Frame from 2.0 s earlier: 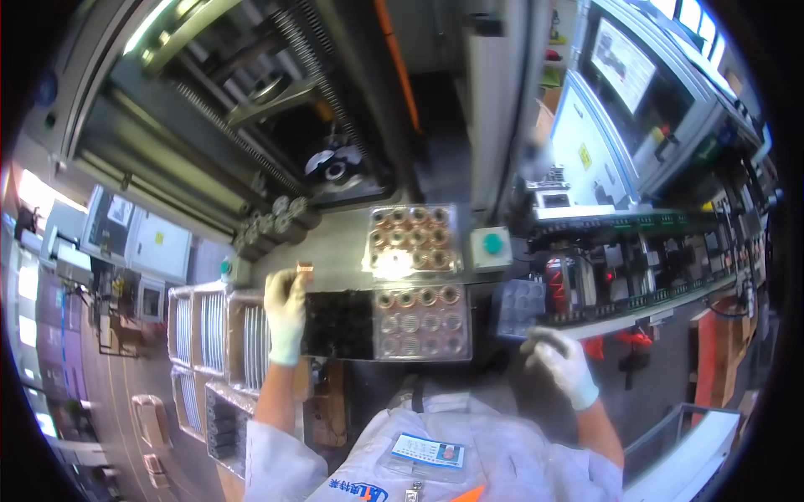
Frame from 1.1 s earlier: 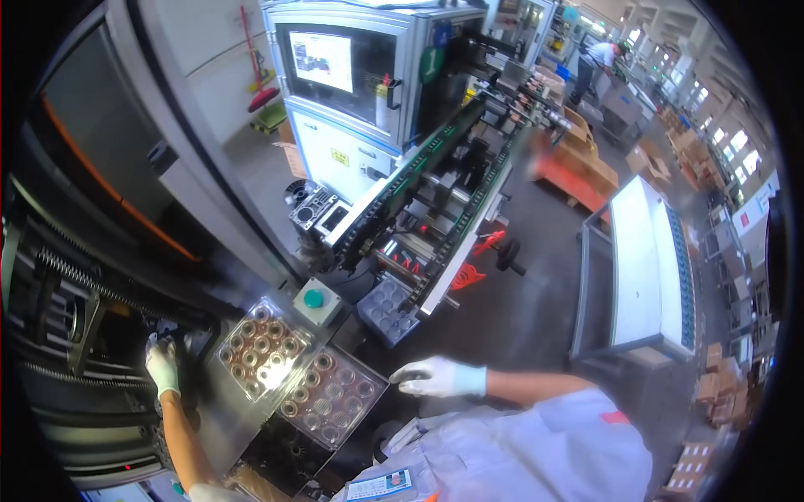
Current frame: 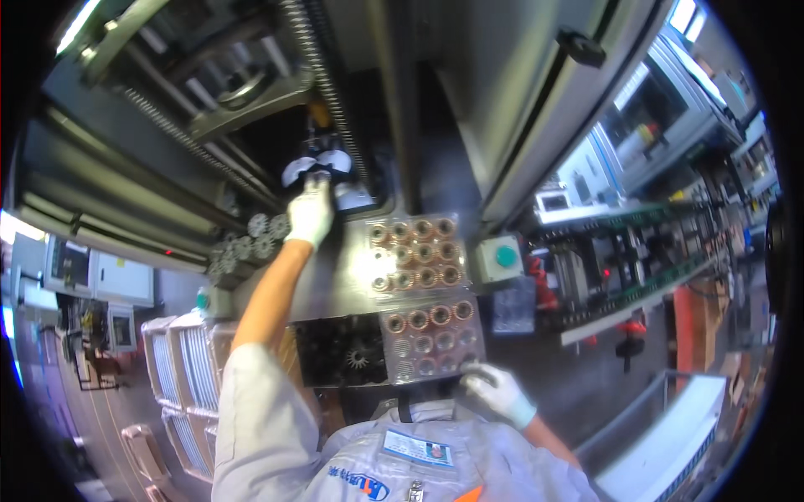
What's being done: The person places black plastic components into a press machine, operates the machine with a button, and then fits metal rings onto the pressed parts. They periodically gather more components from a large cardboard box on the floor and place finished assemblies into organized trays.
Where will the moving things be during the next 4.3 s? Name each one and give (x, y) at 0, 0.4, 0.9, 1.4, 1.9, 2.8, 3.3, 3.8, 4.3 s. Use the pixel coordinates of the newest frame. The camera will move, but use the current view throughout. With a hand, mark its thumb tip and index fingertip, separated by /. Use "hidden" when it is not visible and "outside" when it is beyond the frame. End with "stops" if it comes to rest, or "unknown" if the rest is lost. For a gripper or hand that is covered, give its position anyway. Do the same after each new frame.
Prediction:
copper commutator ring: (318, 179) (299, 206) (299, 206) hidden hidden hidden hidden hidden hidden
left hand: (322, 194)/(322, 177) (238, 253)/(227, 229) (205, 305)/(190, 291) (242, 284)/(232, 258) (382, 314)/(367, 291) (466, 275)/(452, 260) (455, 285)/(440, 268) (460, 297)/(441, 281) (399, 342)/(384, 319)
right hand: (469, 382)/(464, 370) (449, 380)/(443, 362) (405, 387)/(402, 366) (554, 335)/(558, 317) (675, 222)/(687, 219) (691, 210)/(691, 208) (674, 224)/(683, 214) (676, 234)/(690, 223) (629, 269)/(629, 252)

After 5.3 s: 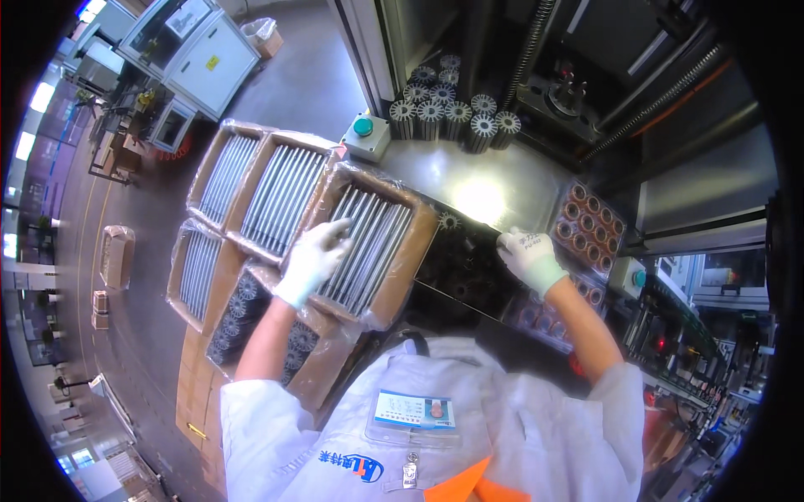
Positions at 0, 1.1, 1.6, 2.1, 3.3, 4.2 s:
steel shaft: hidden (348, 231) (369, 228) hidden hidden (367, 208)
slotted steel rotor core: (481, 131) (481, 131) (481, 131) (480, 132) (583, 64) (574, 92)
black plastic spoked end cap: hidden hidden hidden hidden (544, 255) (550, 202)
left hand: (347, 243)/(347, 224) (355, 249)/(357, 239) (367, 247)/(355, 249) (467, 154)/(470, 125) (578, 82)/(579, 63) (377, 221)/(372, 198)
right hand: (501, 250)/(505, 246) (580, 92)/(575, 79) (563, 133)/(562, 116) (459, 266)/(445, 243) (538, 262)/(536, 244) (562, 203)/(559, 189)

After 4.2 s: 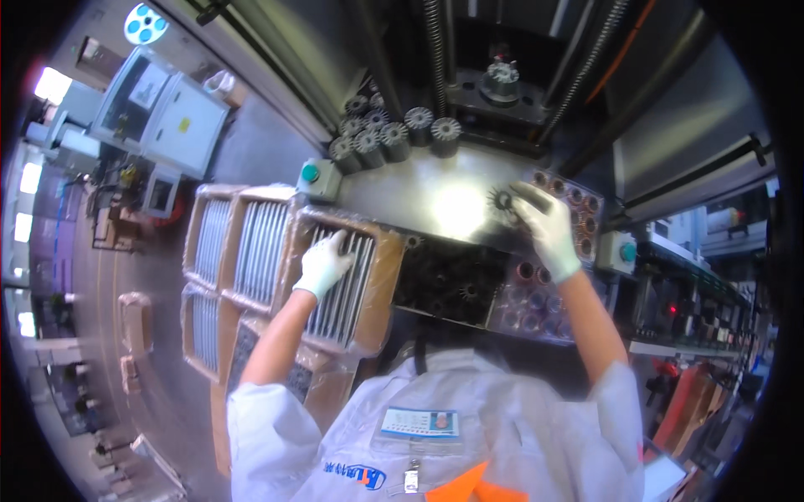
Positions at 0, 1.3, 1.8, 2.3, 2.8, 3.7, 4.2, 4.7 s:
steel shaft: (337, 246) (488, 5) outside outside hidden hidden hidden hidden
black plastic spoked end cap: (504, 201) (501, 80) (501, 80) (501, 80) (501, 80) hidden hidden hidden
left hand: (350, 257)/(342, 235) (504, 40)/(505, 41) outside (509, 301)/(514, 279) (497, 370)/(502, 349) (488, 482)/(485, 459) (465, 489)/(456, 465) (457, 456)/(447, 434)
right hand: (516, 198)/(513, 184) (567, 195)/(558, 170) (604, 329)/(603, 316) (632, 266)/(630, 246) (619, 283)/(626, 263) (433, 498)/(427, 489) (422, 496)/(415, 489) (429, 487)/(417, 488)

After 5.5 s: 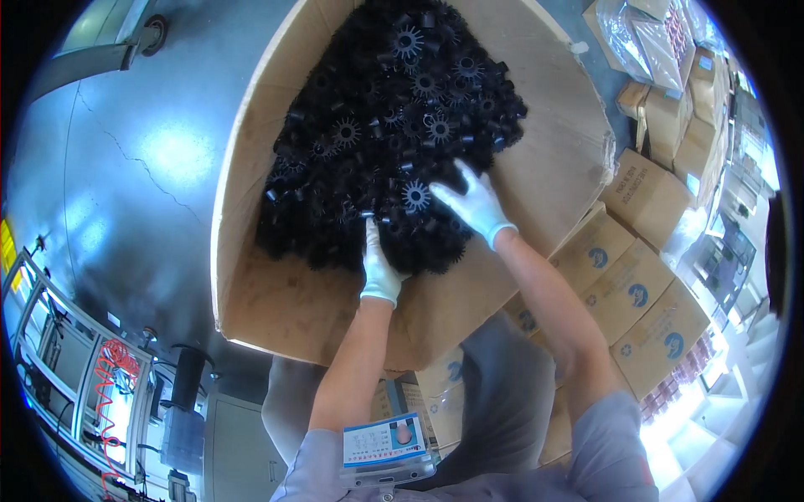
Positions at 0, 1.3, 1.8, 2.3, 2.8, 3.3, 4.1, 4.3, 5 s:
handful of black plastic spoked end caps: (421, 232) (405, 253) (412, 300) (413, 470) outside outside outside stops
left hand: (366, 219)/(391, 220) (364, 234)/(386, 225) (352, 286)/(389, 273) (313, 494)/(366, 477) outside outside outside outside outside
right hand: (432, 191)/(460, 163) (399, 227)/(421, 207) (404, 279)/(424, 247) outside/(411, 464) outside outside outside outside outside

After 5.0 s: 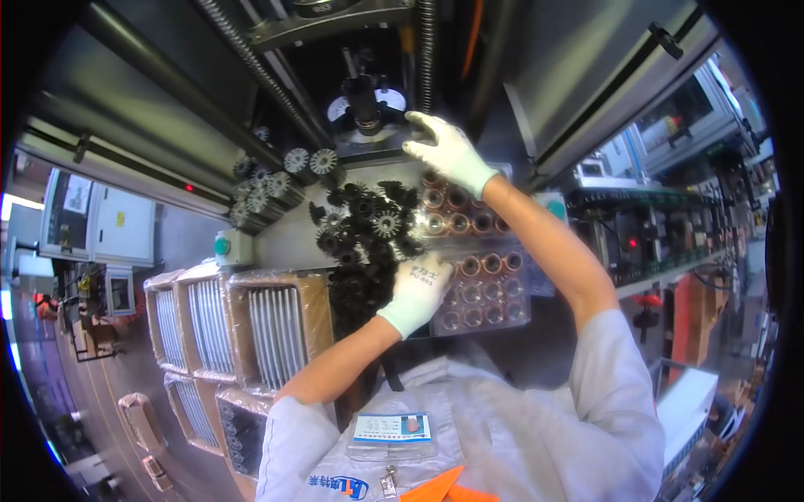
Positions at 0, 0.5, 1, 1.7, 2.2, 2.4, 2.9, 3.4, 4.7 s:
steel shaft: (350, 65) (345, 63) (467, 205) hidden hidden hidden hidden hidden hidden
slotted steel rotor core: (362, 102) (352, 91) (487, 233) (705, 225) (700, 218) (704, 225) hidden hidden hidden
copper commutator ring: (448, 269) (341, 246) hidden hidden hidden hidden hidden (354, 120) hidden
black plastic spoked end cap: hidden hidden hidden hidden hidden hidden hidden (382, 227) (354, 75)
slotted steel rotor core: (245, 217) (245, 217) (245, 217) (245, 217) (245, 217) (245, 217) (245, 217) (245, 217) (257, 229)
left hand: (446, 284)/(447, 272) (336, 259)/(334, 252) (359, 126)/(357, 121) (333, 123)/(328, 121) (315, 136)/(303, 124) (325, 144)/(323, 121) (329, 146)/(331, 129) (213, 241)/(205, 219) (261, 247)/(244, 239)
right hand: (406, 147)/(409, 115) (336, 110)/(355, 88) (478, 262)/(490, 217) (686, 225)/(698, 220) (679, 220)/(693, 210) (681, 225)/(699, 217) (637, 225)/(652, 204) (394, 264)/(383, 237) (368, 72)/(359, 59)

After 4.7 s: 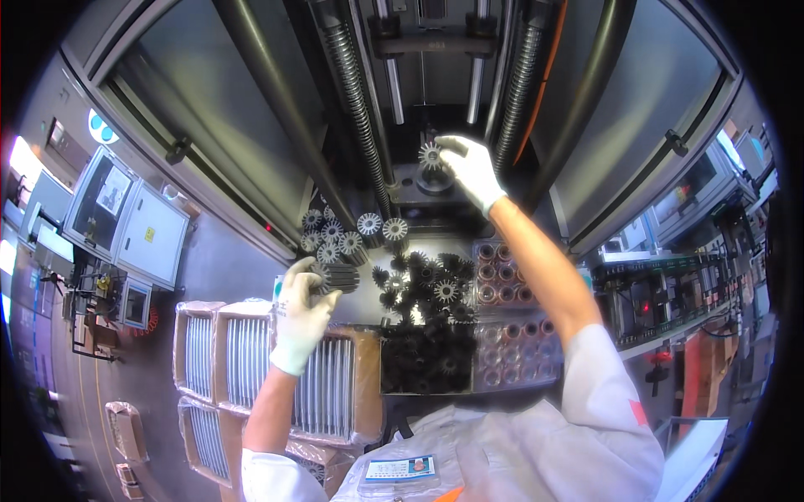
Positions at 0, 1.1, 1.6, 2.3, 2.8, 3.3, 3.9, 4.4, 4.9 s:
slotted steel rotor core: (334, 279) (440, 149) (439, 167) hidden hidden hidden hidden hidden hidden
black plastic spoked end cap: hidden (451, 292) (386, 274) (436, 167) stops
steel shaft: hidden hidden hidden (333, 389) (319, 314) (424, 94) (430, 89) (430, 89) hidden
copper commutator ring: (514, 330) (514, 330) (514, 330) (514, 330) (514, 330) (514, 330) (514, 330) (514, 330) (468, 378)
left hand: (335, 295)/(321, 285) (444, 159)/(438, 144) (350, 325)/(343, 317) (341, 376)/(339, 369) (344, 336)/(340, 328) (443, 107)/(441, 101) (453, 126)/(422, 92) (506, 350)/(507, 337) (515, 338)/(507, 329)
right hand: (444, 156)/(435, 142) (459, 304)/(454, 290) (396, 297)/(393, 297) (451, 168)/(445, 156) (456, 165)/(438, 150) (535, 275)/(529, 258) (612, 280)/(615, 262) (581, 314)/(576, 298) (538, 366)/(534, 356)

